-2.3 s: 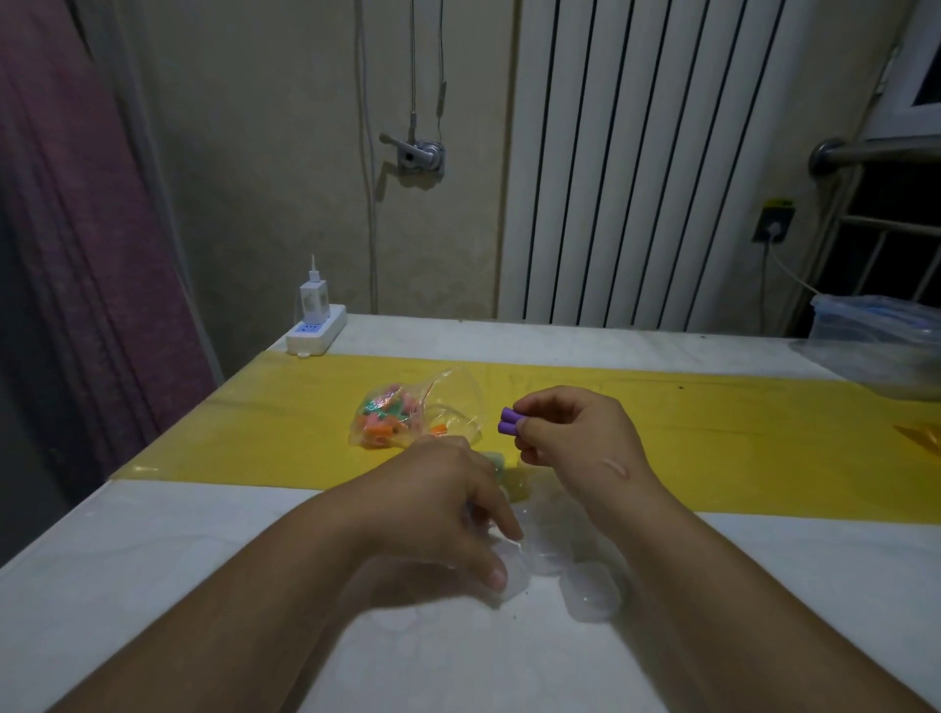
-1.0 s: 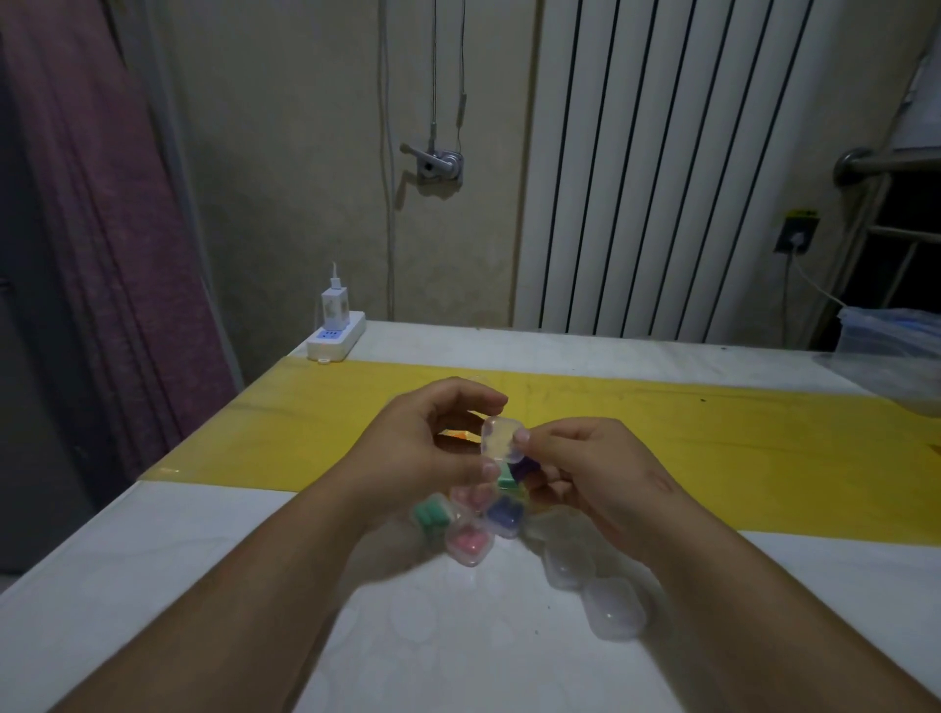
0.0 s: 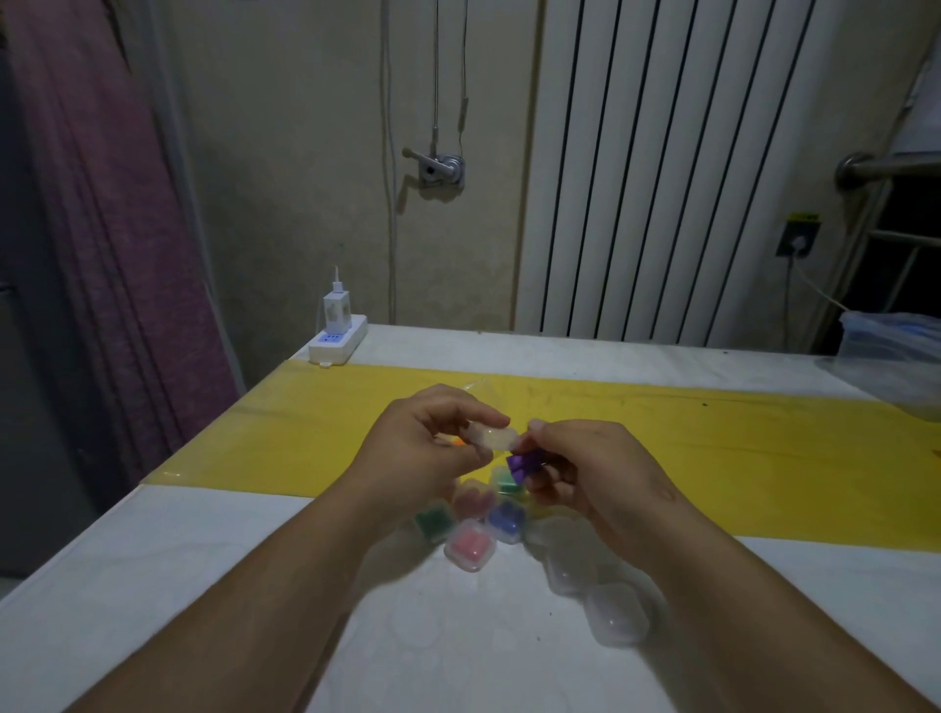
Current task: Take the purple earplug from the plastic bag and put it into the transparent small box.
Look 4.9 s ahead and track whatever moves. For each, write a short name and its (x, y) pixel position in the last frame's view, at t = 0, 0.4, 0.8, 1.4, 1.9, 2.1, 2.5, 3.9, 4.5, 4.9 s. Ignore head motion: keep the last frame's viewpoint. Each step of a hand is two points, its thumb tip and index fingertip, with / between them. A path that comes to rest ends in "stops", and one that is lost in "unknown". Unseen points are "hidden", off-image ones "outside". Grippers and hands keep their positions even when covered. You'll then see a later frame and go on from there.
pair of purple earplugs: (525, 465) (522, 461) (518, 466) (520, 471) (523, 454) (524, 445) (513, 428) (514, 429) (508, 432) (504, 431)
left hand: (491, 453)/(509, 428) (506, 453)/(505, 418) (504, 448)/(499, 420) (461, 420)/(495, 384) (494, 454)/(501, 429) (506, 461)/(507, 418) (503, 461)/(502, 418) (467, 414)/(501, 400) (497, 433)/(508, 406) (499, 435)/(497, 391)
right hand: (524, 431)/(512, 454) (509, 425)/(505, 452) (506, 432)/(501, 459) (519, 447)/(509, 454) (520, 439)/(514, 451) (529, 435)/(520, 440) (521, 422)/(526, 417) (525, 419)/(534, 402) (507, 421)/(521, 406) (514, 412)/(505, 417)

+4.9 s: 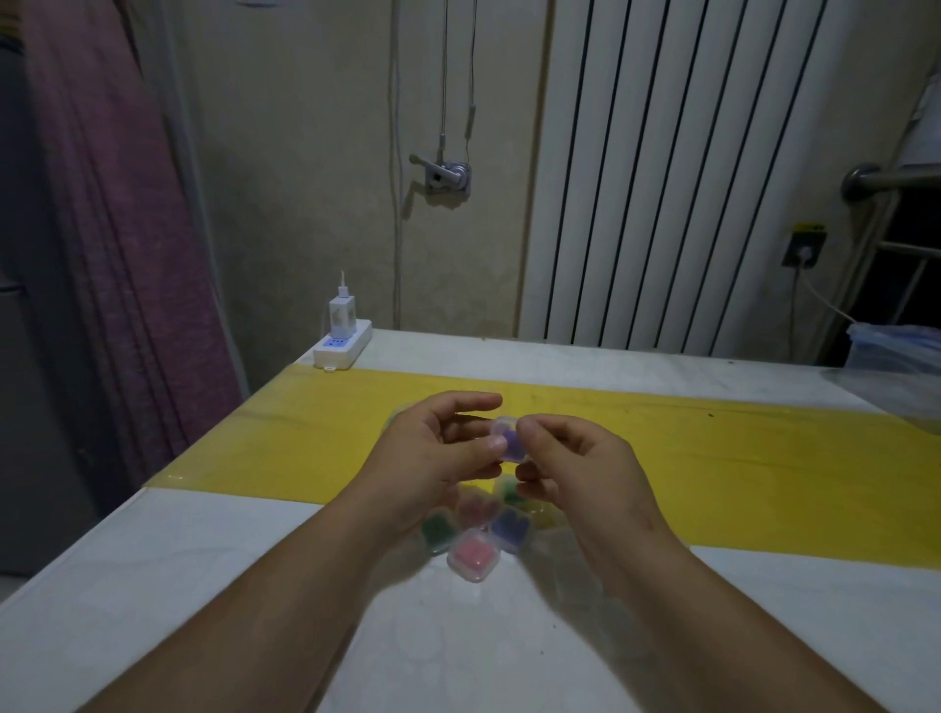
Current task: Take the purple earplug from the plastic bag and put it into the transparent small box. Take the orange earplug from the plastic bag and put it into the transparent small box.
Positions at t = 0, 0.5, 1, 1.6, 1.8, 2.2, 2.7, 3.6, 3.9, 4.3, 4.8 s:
pair of purple earplugs: (509, 440) (523, 443) (519, 553) (514, 571) stops
small transparent box: (509, 440) (521, 440) (514, 550) (509, 572) stops
plastic bag of earplugs: (405, 417) (405, 417) (405, 417) (455, 432) (444, 430) (429, 425) (416, 423) (407, 421) (419, 418) (452, 421) (443, 422)
pair of orange earplugs: hidden (463, 450) (463, 450) (463, 450) (463, 450) (463, 450) (449, 432) (440, 428) (490, 404) (531, 439) (536, 457)
left hand: (504, 444)/(503, 399) (463, 405)/(475, 399) (450, 406)/(457, 399) (398, 437)/(428, 400) (396, 443)/(413, 409) (397, 445)/(410, 416) (395, 449)/(412, 437) (408, 443)/(414, 434) (404, 442)/(407, 430) (423, 416)/(433, 372) (504, 450)/(518, 442)
right hand: (520, 421)/(511, 426) (531, 426)/(522, 433) (504, 523)/(514, 516) (517, 465)/(507, 462) (519, 457)/(503, 452) (482, 433)/(454, 428) (453, 441)/(444, 443) (408, 443)/(419, 437) (471, 418)/(470, 419) (515, 447)/(532, 422) (528, 471)/(560, 460)

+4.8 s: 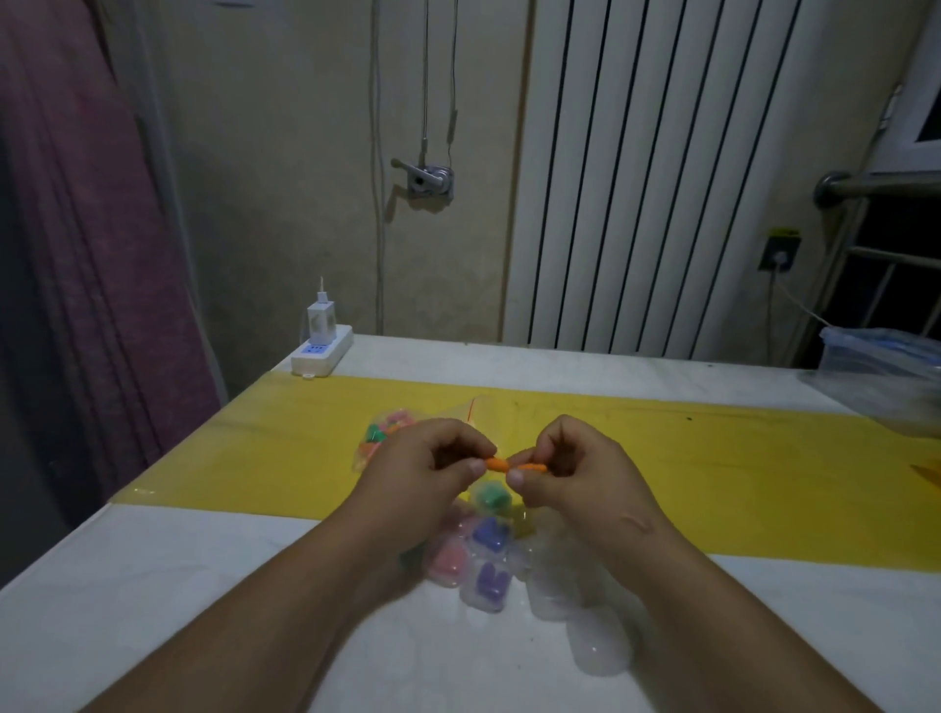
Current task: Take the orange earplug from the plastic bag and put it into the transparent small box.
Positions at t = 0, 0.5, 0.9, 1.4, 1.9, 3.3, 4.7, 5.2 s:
pair of orange earplugs: (513, 466) (503, 466) (508, 464) (542, 445) (538, 456) hidden (510, 484) (517, 482)
small transparent box: (528, 557) (528, 557) (528, 557) (539, 549) (500, 453) (487, 450) (494, 453) (480, 457)
left hand: (482, 459)/(495, 451) (489, 455)/(490, 452) (493, 457)/(494, 454) (549, 536)/(532, 516) (477, 446)/(486, 444) (495, 458)/(496, 434) (500, 455)/(503, 422) (460, 461)/(499, 434)
right hand: (506, 481)/(537, 468) (496, 479)/(516, 437) (504, 469)/(503, 452) (539, 438)/(543, 442) (540, 463)/(556, 463) (498, 452)/(492, 473) (500, 454)/(495, 479) (508, 451)/(502, 470)

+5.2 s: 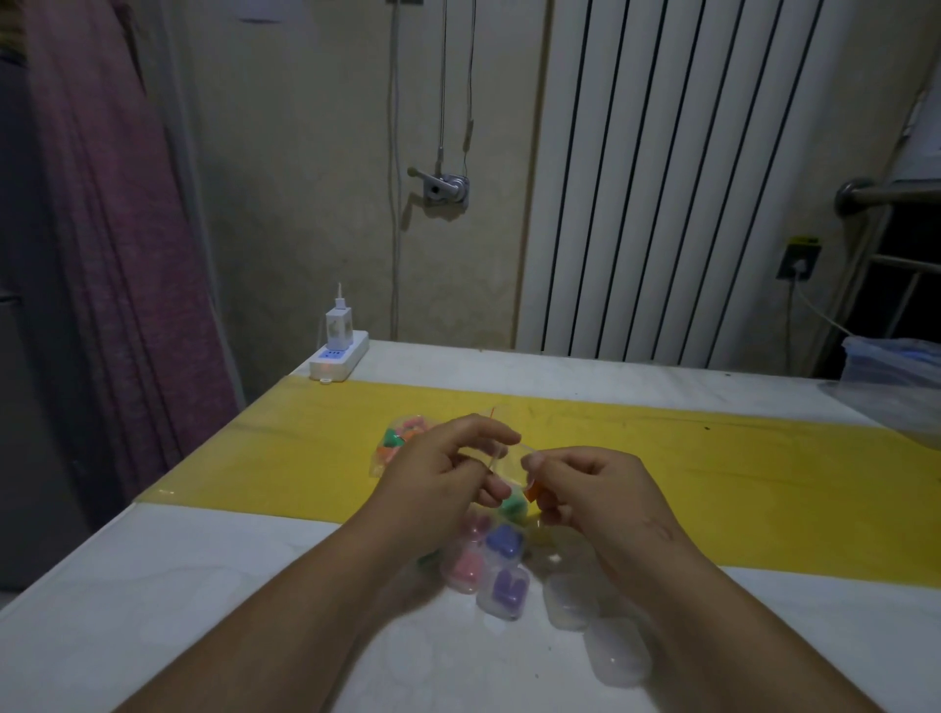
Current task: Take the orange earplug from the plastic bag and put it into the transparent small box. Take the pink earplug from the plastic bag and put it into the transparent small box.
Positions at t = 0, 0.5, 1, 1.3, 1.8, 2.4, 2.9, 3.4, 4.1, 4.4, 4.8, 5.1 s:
plastic bag of earplugs: (410, 438) (410, 438) (410, 438) (410, 438) (410, 438) (410, 438) (410, 438) (438, 442) (416, 435) stops
pair of orange earplugs: (534, 490) (534, 451) (503, 458) (511, 465) (524, 460) (531, 464) (528, 573) (524, 561) stops
small transparent box: (497, 463) (487, 462) (487, 456) (491, 460) (515, 453) (532, 464) (526, 571) (522, 561) stops
left hand: (477, 467)/(517, 440) (511, 484)/(507, 439) (512, 478)/(508, 433) (516, 482)/(510, 435) (490, 444)/(513, 426) (473, 437)/(485, 408) (397, 436)/(433, 406) (387, 443)/(402, 413) (416, 448)/(418, 452) (417, 445)/(420, 444) (414, 448)/(417, 448) (413, 451)/(416, 455)
right hand: (525, 458)/(520, 477) (545, 448)/(552, 429) (511, 457)/(501, 449) (518, 446)/(521, 441) (535, 443)/(535, 438) (525, 457)/(532, 457) (514, 548)/(521, 545) (521, 447)/(499, 442) (429, 456)/(431, 452) (432, 441)/(428, 445) (434, 443)/(433, 443) (456, 435)/(447, 441)

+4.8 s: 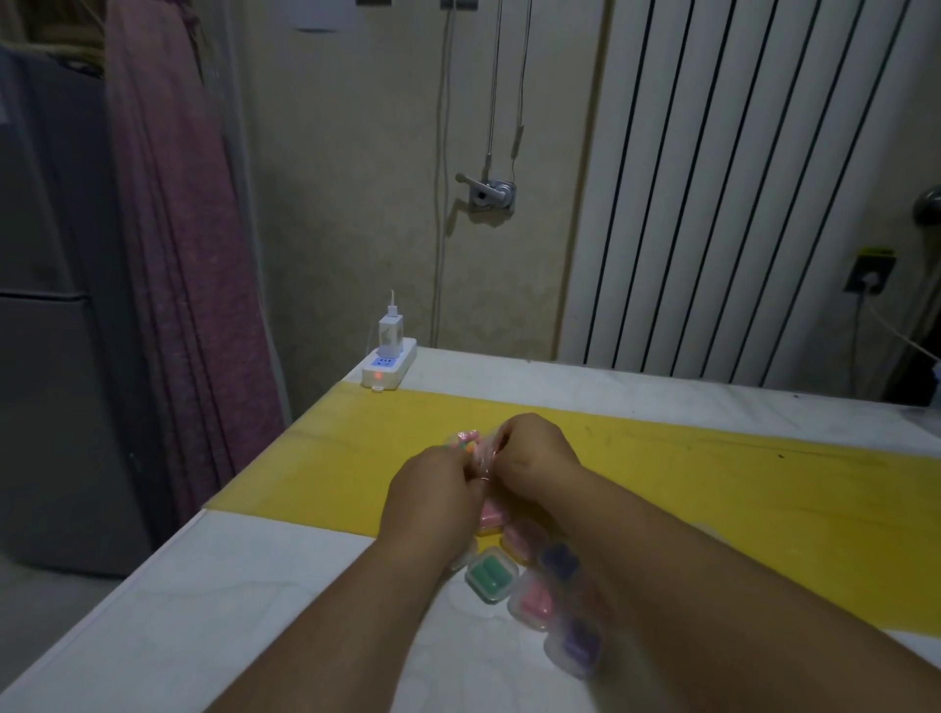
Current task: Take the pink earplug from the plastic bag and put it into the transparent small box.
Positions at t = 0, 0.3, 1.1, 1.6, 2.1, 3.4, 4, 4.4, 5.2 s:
plastic bag of earplugs: (476, 451) (486, 451) (570, 490) stops
pair of pink earplugs: hidden (518, 443) (595, 504) (561, 499) (589, 503) (597, 502) (627, 487) (633, 483) (619, 493)
small transparent box: (666, 657) (666, 657) (666, 657) (666, 657) (666, 657) (666, 657) (670, 661) (652, 589) (574, 479)
left hand: (477, 468)/(478, 467) (475, 471)/(477, 475) (590, 493)/(580, 485) (553, 504)/(569, 491) (581, 506)/(566, 492) (571, 480)/(575, 488) (690, 645)/(655, 595) (648, 594)/(647, 561) (583, 504)/(590, 448)
right hand: (494, 462)/(492, 461) (520, 456)/(510, 462) (600, 503)/(602, 499) (611, 489)/(611, 499) (590, 500)/(616, 507) (594, 494)/(601, 494) (623, 475)/(633, 478) (629, 469)/(639, 471) (624, 486)/(622, 487)

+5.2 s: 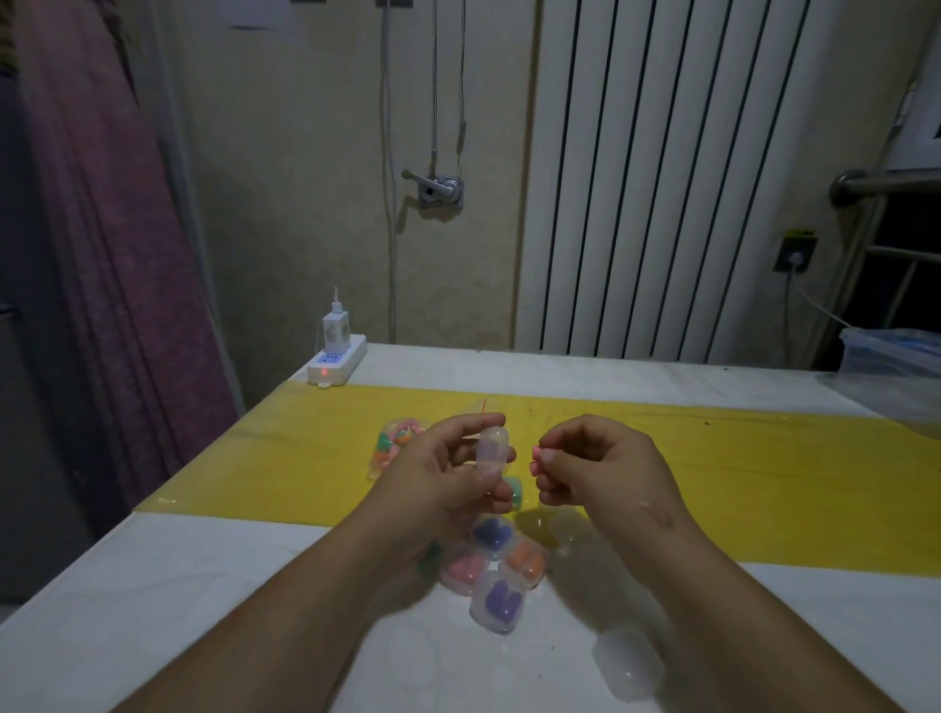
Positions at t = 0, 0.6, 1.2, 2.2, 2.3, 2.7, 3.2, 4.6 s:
pair of pink earplugs: (537, 460) hidden hidden (545, 474) (537, 484) (524, 491) (524, 496) (507, 457)
small transparent box: (493, 450) (487, 451) (498, 460) (514, 451) (510, 447) (506, 444) (500, 457) (485, 458)
left hand: (501, 472)/(509, 420) (491, 425)/(487, 454) (491, 438)/(504, 423) (515, 473)/(517, 439) (514, 469)/(514, 437) (511, 466)/(500, 405) (513, 465)/(510, 407) (503, 472)/(503, 429)
right hand: (542, 454)/(539, 454) (522, 459)/(516, 453) (506, 471)/(498, 467) (539, 442)/(528, 462) (528, 453)/(518, 474) (516, 462)/(504, 483) (515, 468)/(506, 492) (519, 454)/(514, 454)

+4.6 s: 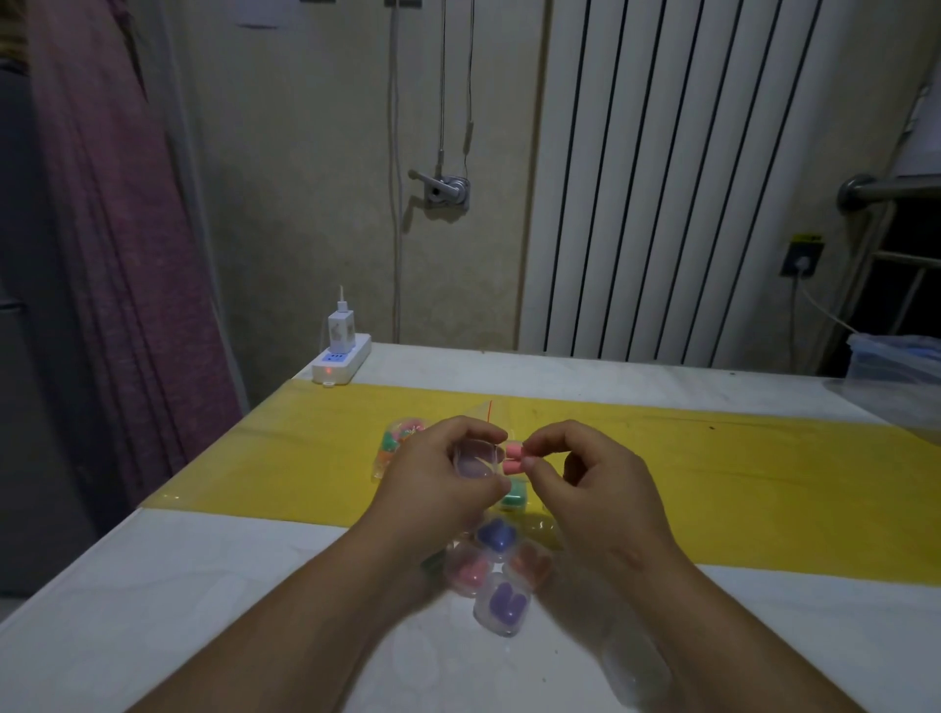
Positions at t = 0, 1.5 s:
small transparent box: (491, 459) (523, 453)
right hand: (525, 456)/(520, 455) (519, 447)/(524, 436)

